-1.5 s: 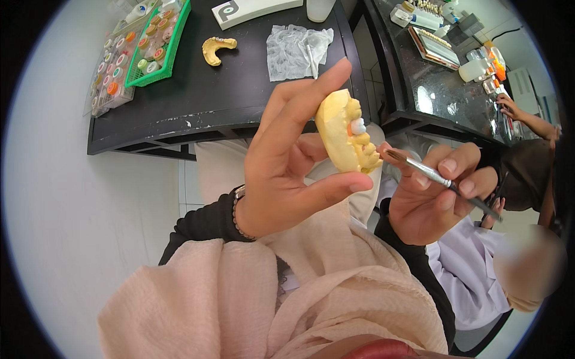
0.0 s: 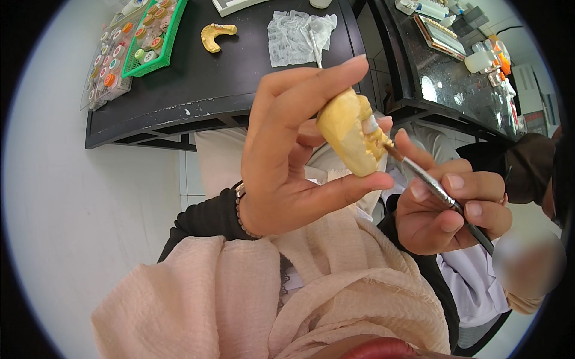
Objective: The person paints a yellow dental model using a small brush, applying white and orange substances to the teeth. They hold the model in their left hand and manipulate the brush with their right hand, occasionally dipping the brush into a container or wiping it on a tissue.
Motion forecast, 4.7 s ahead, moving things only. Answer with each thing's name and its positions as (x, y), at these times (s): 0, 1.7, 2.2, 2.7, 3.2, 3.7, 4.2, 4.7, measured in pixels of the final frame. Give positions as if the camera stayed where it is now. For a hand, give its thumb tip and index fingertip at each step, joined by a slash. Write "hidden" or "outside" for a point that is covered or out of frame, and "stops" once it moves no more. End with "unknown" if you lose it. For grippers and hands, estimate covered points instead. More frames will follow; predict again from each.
yellow dental model with a white tooth: (352, 133) (344, 139) (342, 137) (340, 134) (339, 132) (351, 125) (362, 141) (329, 144)
small paintbrush with black handle: (447, 198) (431, 186) (429, 183) (425, 179) (426, 173) (462, 109) (447, 157) (440, 168)
left hand: (374, 188)/(332, 53) (373, 177)/(342, 85) (372, 173)/(340, 83) (371, 171)/(331, 83) (371, 169)/(326, 74) (360, 143)/(336, 69) (349, 119)/(373, 112) (354, 135)/(371, 111)
right hand: (453, 231)/(470, 204) (443, 230)/(463, 190) (445, 225)/(468, 185) (438, 219)/(461, 177) (441, 208)/(461, 167) (479, 133)/(475, 105) (448, 173)/(476, 143) (425, 181)/(458, 150)

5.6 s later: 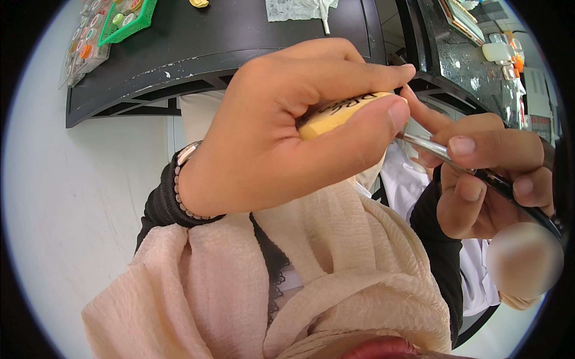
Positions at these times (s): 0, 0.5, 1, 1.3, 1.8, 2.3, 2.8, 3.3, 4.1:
yellow dental model with a white tooth: (344, 112) (343, 112) (340, 111) (342, 112) (341, 112) (341, 111) (338, 109) (338, 107) (332, 103)
small paintbrush with black handle: (479, 172) (477, 172) (476, 170) (478, 166) (476, 162) (476, 160) (476, 158) (481, 150) (465, 150)
left hand: (387, 111)/(398, 78) (386, 112)/(399, 75) (384, 111)/(395, 75) (384, 111)/(392, 76) (381, 112)/(388, 78) (382, 109)/(387, 79) (381, 107)/(388, 80) (382, 104)/(394, 79) (371, 100)/(385, 75)
right hand: (453, 181)/(514, 168) (456, 177)/(510, 178) (454, 179)/(500, 174) (454, 173)/(503, 174) (449, 170)/(517, 162) (452, 170)/(519, 166) (456, 168)/(502, 165) (466, 159)/(541, 134) (447, 166)/(503, 148)

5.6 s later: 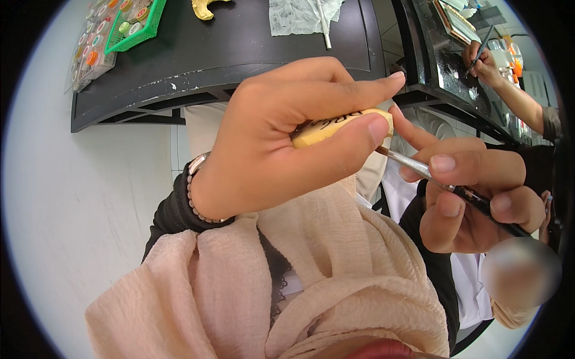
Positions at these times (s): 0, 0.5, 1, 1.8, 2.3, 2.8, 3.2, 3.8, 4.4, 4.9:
yellow dental model with a white tooth: (338, 126) (334, 127) (332, 125) (327, 116) (326, 112) (329, 72) (304, 63) (228, 33) (234, 24) (257, 27)
small paintbrush with black handle: (455, 189) (465, 183) (448, 183) (459, 167) (450, 168) (488, 113) (444, 81) outside outside (388, 5)
left hand: (367, 127)/(381, 89) (366, 128)/(382, 87) (360, 126)/(382, 86) (357, 117)/(372, 82) (357, 110)/(370, 76) (332, 93)/(328, 22) (326, 94)/(303, 24) (255, 46)/(207, 9) (250, 32)/(221, 9) (273, 36)/(248, 13)
right hand: (442, 192)/(506, 197) (439, 192)/(505, 187) (434, 190)/(486, 191) (447, 171)/(511, 161) (444, 173)/(509, 154) (483, 117)/(496, 103) (437, 79)/(449, 71) outside outside (377, 2)/(384, 2)

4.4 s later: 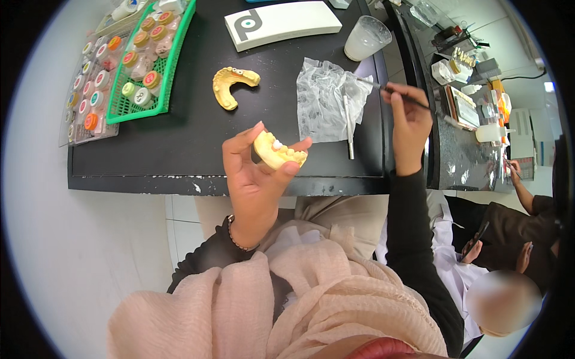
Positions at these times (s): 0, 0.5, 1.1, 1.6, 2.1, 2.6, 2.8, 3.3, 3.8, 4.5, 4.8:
yellow dental model with a white tooth: (278, 153) (293, 145) (296, 143) (297, 143) (305, 144) (368, 260) (361, 299) (350, 317) (345, 315) (342, 309) (342, 309)
small paintbrush with black handle: (401, 95) (408, 105) (405, 110) (404, 111) (419, 116) (463, 238) (449, 300) (430, 336) (422, 328) stops
left hand: (294, 166)/(262, 126) (309, 158)/(283, 122) (311, 156)/(287, 120) (310, 155)/(288, 119) (317, 157)/(302, 117) (372, 271)/(377, 217) (381, 311)/(377, 254) (380, 325)/(373, 287) (376, 321)/(371, 284) (373, 315)/(369, 277) (371, 316)/(366, 278)
right hand: (397, 94)/(397, 87) (399, 102)/(405, 100) (391, 106)/(402, 103) (389, 108)/(399, 105) (409, 114)/(419, 107) (468, 249)/(481, 205) (442, 307)/(482, 273) (418, 326)/(456, 337) (412, 318)/(447, 329) stops

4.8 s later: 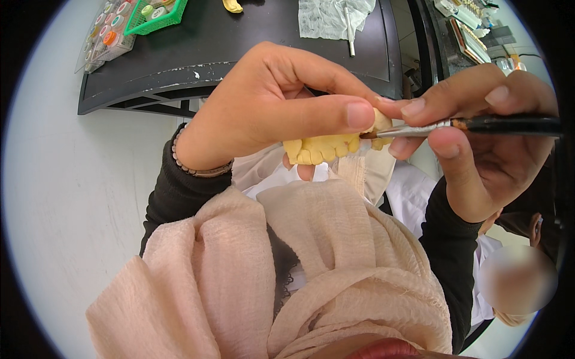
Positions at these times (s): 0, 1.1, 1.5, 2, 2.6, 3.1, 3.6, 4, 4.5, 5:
yellow dental model with a white tooth: (335, 142) (338, 141) (339, 141) (339, 157) (341, 146) (341, 150) (338, 152) (336, 149) (338, 145) (337, 141)
small paintbrush with black handle: (463, 124) (461, 114) (466, 110) (468, 137) (460, 124) (466, 134) (468, 131) (457, 134) (462, 130) (462, 122)
left hand: (377, 116)/(367, 113) (385, 114)/(375, 110) (384, 114)/(374, 111) (383, 134)/(371, 122) (384, 120)/(371, 114) (385, 125)/(374, 114) (380, 128)/(370, 118) (380, 124)/(371, 115) (376, 119)/(376, 108) (377, 112)/(376, 103)
right hand: (441, 131)/(498, 66) (438, 125)/(492, 64) (444, 122)/(488, 61) (446, 144)/(499, 81) (445, 131)/(492, 67) (444, 138)/(501, 79) (447, 138)/(508, 85) (440, 137)/(492, 79) (446, 137)/(490, 79) (448, 132)/(487, 85)

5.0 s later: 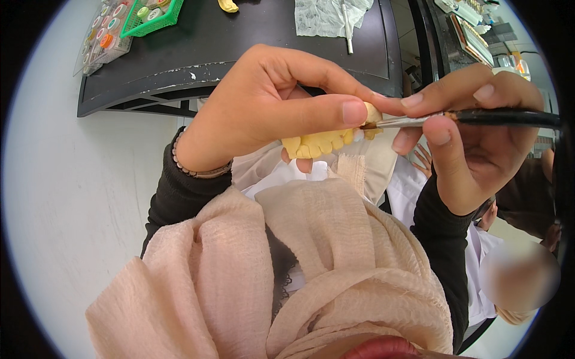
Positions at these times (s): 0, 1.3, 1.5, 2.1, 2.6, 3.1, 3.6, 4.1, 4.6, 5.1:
yellow dental model with a white tooth: (330, 138) (348, 100) (347, 100) (348, 96) (341, 96) (339, 78) (296, 39) (248, 21) (241, 31) (239, 30)
small paintbrush with black handle: (457, 117) (458, 117) (460, 112) (456, 119) (449, 114) (477, 88) (408, 38) (385, 39) (389, 43) (380, 37)
left hand: (368, 108)/(370, 99) (372, 131)/(352, 64) (372, 131)/(350, 61) (372, 128)/(349, 60) (368, 124)/(346, 60) (348, 106)/(341, 43) (321, 69)/(279, 13) (274, 31)/(238, 3) (265, 33)/(231, 24) (260, 27)/(230, 27)
right hand: (443, 127)/(482, 77) (457, 119)/(487, 96) (457, 114)/(488, 91) (449, 118)/(491, 90) (436, 120)/(483, 91) (475, 91)/(484, 73) (379, 29)/(387, 29) (360, 31)/(366, 33) (360, 31)/(362, 29) (356, 29)/(354, 27)

